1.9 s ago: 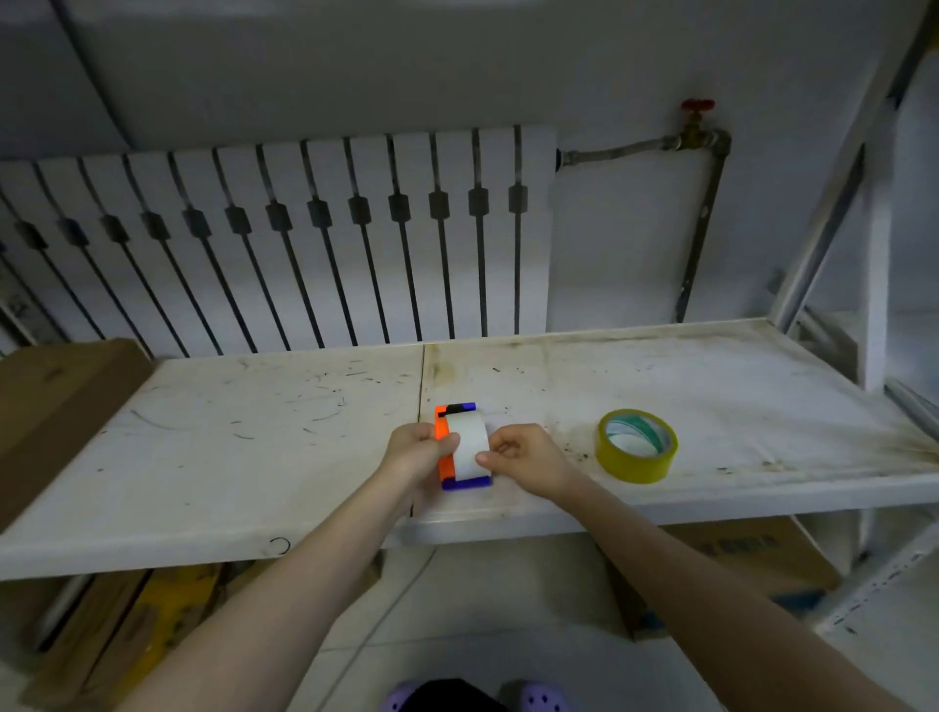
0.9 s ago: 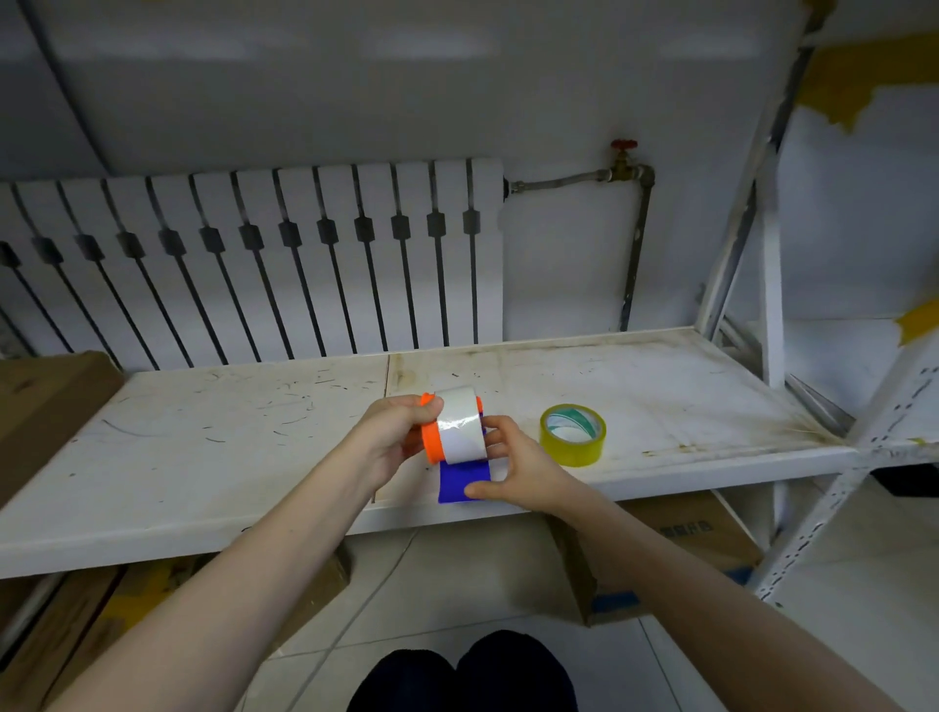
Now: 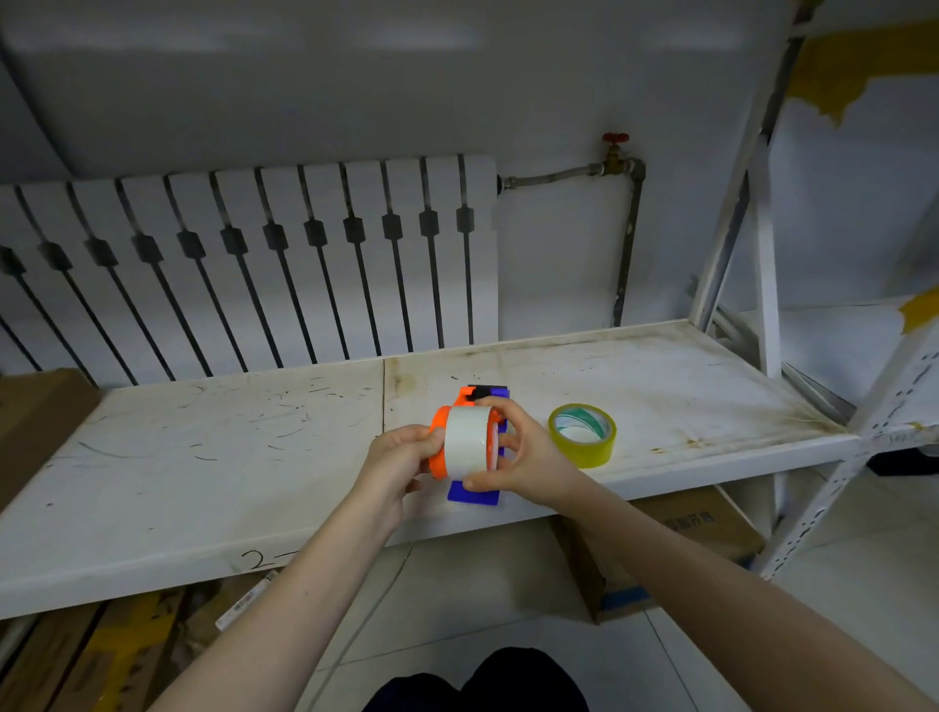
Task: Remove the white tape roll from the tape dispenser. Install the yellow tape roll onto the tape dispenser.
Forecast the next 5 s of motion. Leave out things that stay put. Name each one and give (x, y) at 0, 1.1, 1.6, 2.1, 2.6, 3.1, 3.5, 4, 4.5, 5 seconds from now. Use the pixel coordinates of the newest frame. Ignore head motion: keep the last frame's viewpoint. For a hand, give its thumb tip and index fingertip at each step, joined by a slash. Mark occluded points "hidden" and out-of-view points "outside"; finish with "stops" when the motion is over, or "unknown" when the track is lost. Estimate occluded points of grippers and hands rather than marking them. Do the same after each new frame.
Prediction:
orange and blue tape dispenser: (464, 446) (480, 440) (475, 438) (462, 443) (440, 424) (409, 419) (394, 456) (396, 469) (402, 449) (444, 476)
white tape roll: (469, 442) (680, 406) (697, 414) stops
yellow tape roll: (581, 435) (581, 435) (576, 434) (560, 431) (516, 401) (444, 421) (427, 440) (409, 453) (412, 434) (440, 457)
left hand: (441, 428)/(442, 430) (467, 414)/(461, 413) (463, 414)/(457, 414) (453, 420)/(456, 414) (424, 411)/(422, 400) (402, 423)/(401, 405) (377, 427)/(392, 422) (393, 436)/(393, 435) (395, 416)/(390, 407) (449, 441)/(446, 434)
right hand: (464, 484)/(473, 408) (661, 412)/(696, 400) (590, 408)/(591, 408) (557, 439)/(565, 450) (546, 386)/(527, 390) (461, 408)/(440, 427) (440, 435)/(421, 430) (414, 473)/(407, 424) (446, 439)/(456, 412) (424, 517)/(457, 419)

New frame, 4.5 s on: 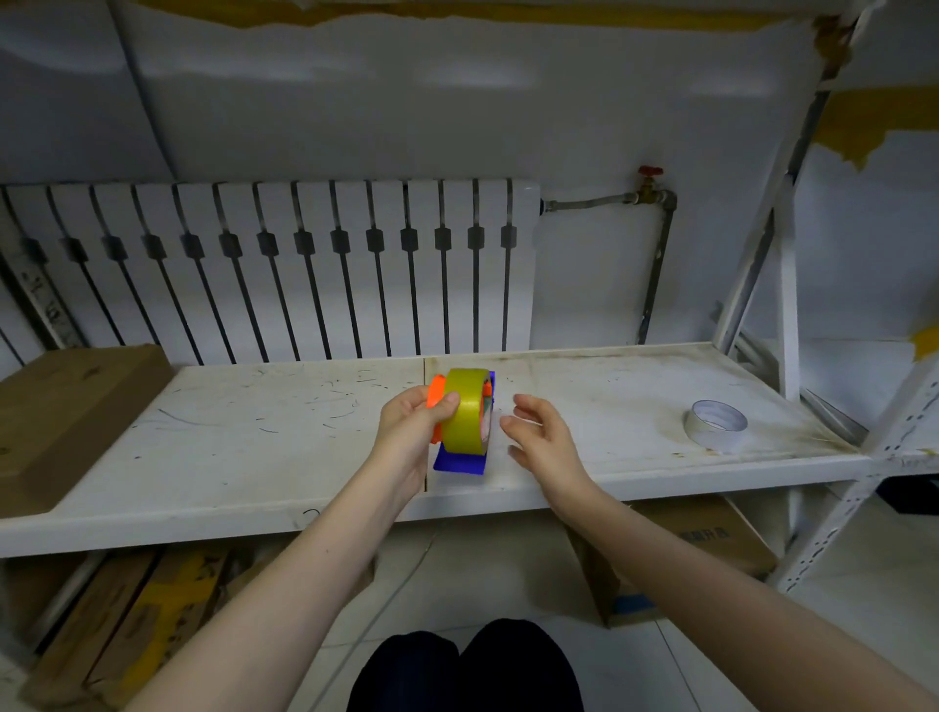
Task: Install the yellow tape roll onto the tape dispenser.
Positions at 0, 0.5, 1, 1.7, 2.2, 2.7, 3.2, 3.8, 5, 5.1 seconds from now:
orange and blue tape dispenser: (459, 421) (492, 449) (479, 457) (468, 460) (469, 450) (469, 439) (469, 445) (463, 460) (468, 467) (469, 466)
yellow tape roll: (467, 411) (490, 434) (478, 447) (454, 454) (458, 452) (454, 451) (456, 449) (449, 453) (459, 454) (460, 454)
left hand: (457, 392)/(450, 386) (499, 418)/(495, 414) (476, 447)/(476, 438) (444, 448)/(447, 444) (458, 427)/(459, 431) (449, 436)/(449, 434) (438, 465)/(441, 457) (436, 450)/(439, 448) (448, 430)/(445, 438) (448, 430)/(446, 437)
right hand: (498, 415)/(506, 395) (474, 482)/(503, 403) (492, 482)/(496, 417) (455, 440)/(461, 420) (449, 471)/(463, 427) (448, 487)/(462, 422) (449, 480)/(468, 430) (435, 484)/(451, 417) (447, 459)/(473, 419) (448, 460)/(473, 420)

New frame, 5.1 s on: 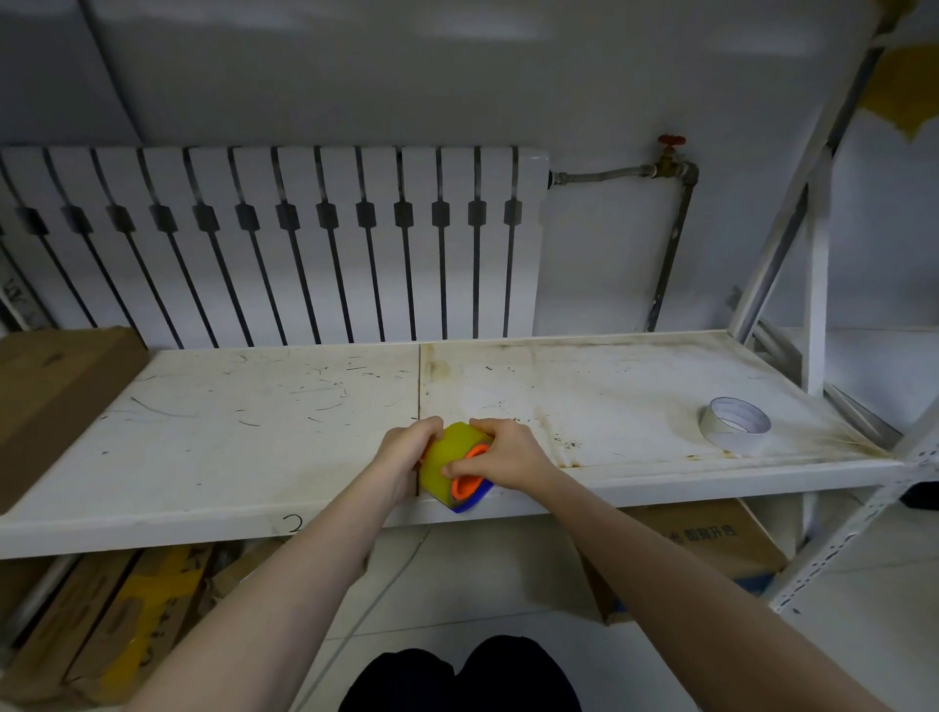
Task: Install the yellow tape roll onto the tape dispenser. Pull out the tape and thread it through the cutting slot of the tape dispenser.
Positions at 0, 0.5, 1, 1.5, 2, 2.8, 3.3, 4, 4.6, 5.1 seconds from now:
orange and blue tape dispenser: (465, 473) (463, 472) (465, 480) (459, 482) (472, 477) (490, 449) (478, 464) (477, 471) (464, 480) (445, 473)
yellow tape roll: (455, 464) (457, 468) (456, 477) (450, 464) (456, 458) (469, 431) (460, 450) (456, 454) (443, 462) (424, 460)
left hand: (442, 433)/(440, 440) (440, 455)/(457, 452) (441, 458)/(460, 445) (474, 473)/(461, 453) (464, 480)/(452, 450) (489, 440)/(450, 401) (485, 442)/(451, 407) (478, 447)/(446, 423) (457, 470)/(437, 429) (427, 470)/(424, 419)
right hand: (442, 467)/(471, 419) (451, 453)/(452, 418) (459, 424)/(472, 431) (459, 429)/(469, 434) (453, 397)/(457, 412) (523, 339)/(515, 357) (487, 398)/(496, 396) (450, 383)/(453, 382) (524, 375)/(531, 375) (535, 434)/(542, 434)

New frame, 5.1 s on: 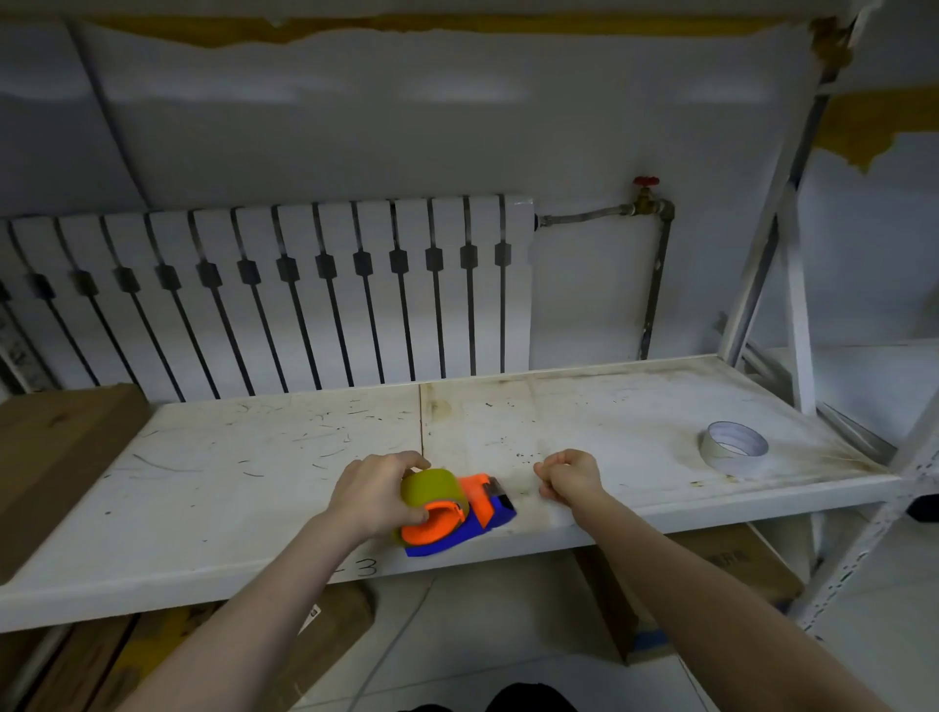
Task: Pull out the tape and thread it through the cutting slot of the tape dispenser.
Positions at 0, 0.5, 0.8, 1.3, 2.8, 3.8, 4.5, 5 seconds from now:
orange and blue tape dispenser: (453, 515) (464, 512) (463, 506) (464, 506) (463, 509) (465, 509) (471, 506) (473, 503)
yellow tape roll: (431, 504) (448, 490) (410, 493) (408, 493) (412, 489) (416, 488) (421, 478) (418, 477)
left hand: (435, 514)/(429, 461) (453, 495)/(464, 449) (475, 499)/(480, 494) (475, 505)/(481, 498) (465, 499)/(474, 515) (513, 498)/(482, 475) (506, 523)/(501, 485) (503, 519)/(496, 482)
right hand: (539, 469)/(546, 470) (541, 463)/(545, 463) (534, 484)/(553, 484) (525, 487)/(543, 486) (536, 501)/(543, 496) (525, 475)/(542, 473) (542, 476)/(545, 464) (544, 491)/(556, 492)

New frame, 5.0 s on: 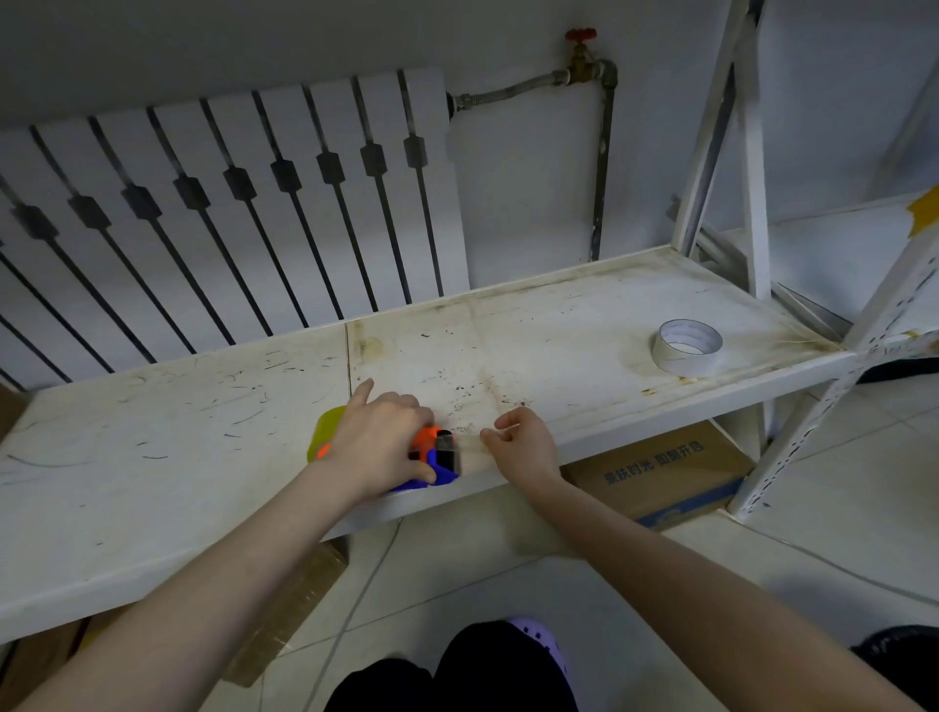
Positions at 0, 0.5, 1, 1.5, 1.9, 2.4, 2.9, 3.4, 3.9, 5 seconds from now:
orange and blue tape dispenser: (402, 455) (403, 453) (402, 446) (404, 447) (407, 453) (409, 455) (412, 444) (408, 423) (402, 424) (390, 428)
yellow tape roll: (332, 437) (341, 439) (340, 437) (350, 432) (349, 431) (349, 429) (344, 422) (359, 437) (375, 452) (372, 451)
left hand: (437, 467)/(428, 426) (399, 467)/(405, 457) (407, 454)/(407, 454) (397, 474)/(420, 430) (461, 473)/(435, 438) (456, 473)/(438, 433) (452, 461)/(435, 419) (443, 433)/(407, 394) (435, 420)/(400, 356) (412, 427)/(378, 374)
right hand: (484, 427)/(498, 425) (462, 437)/(493, 418) (475, 421)/(487, 397) (482, 420)/(495, 398) (503, 437)/(509, 430) (510, 433)/(514, 418) (512, 418)/(520, 405) (470, 359)/(478, 341) (421, 335)/(423, 302) (412, 379)/(418, 381)

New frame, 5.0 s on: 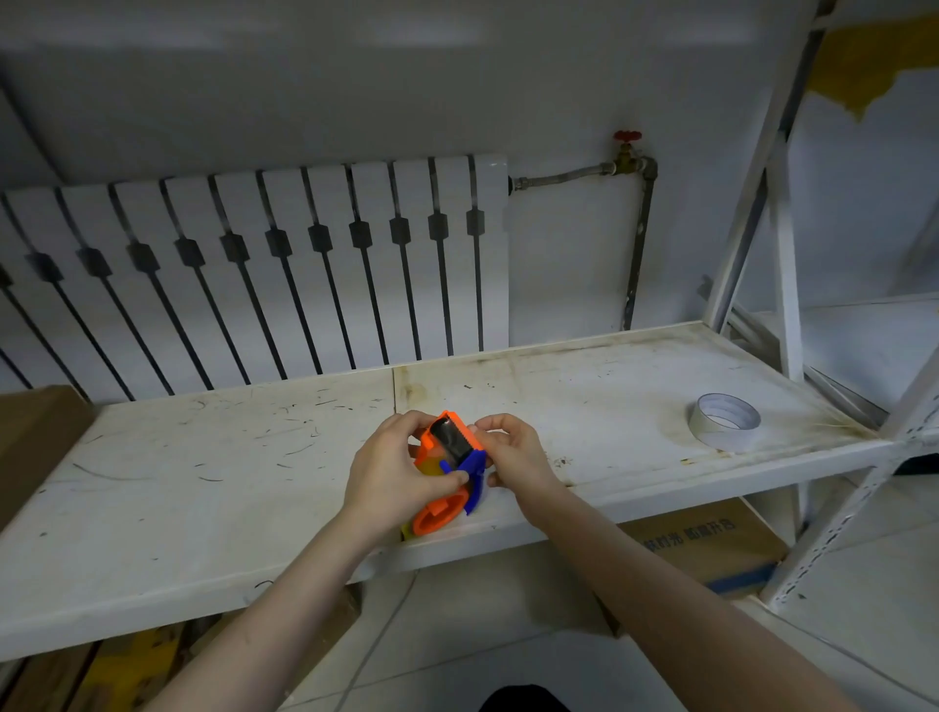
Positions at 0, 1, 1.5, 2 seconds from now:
orange and blue tape dispenser: (448, 471) (432, 470) (445, 451) (627, 401)
yellow tape roll: (431, 492) (422, 502) (459, 483) (623, 416)
left hand: (471, 472)/(441, 419) (452, 461)/(419, 421) (424, 410)/(406, 428) (480, 397)/(469, 399)
right hand: (470, 427)/(473, 429) (453, 420)/(438, 405) (447, 540)/(474, 421) (604, 436)/(657, 381)

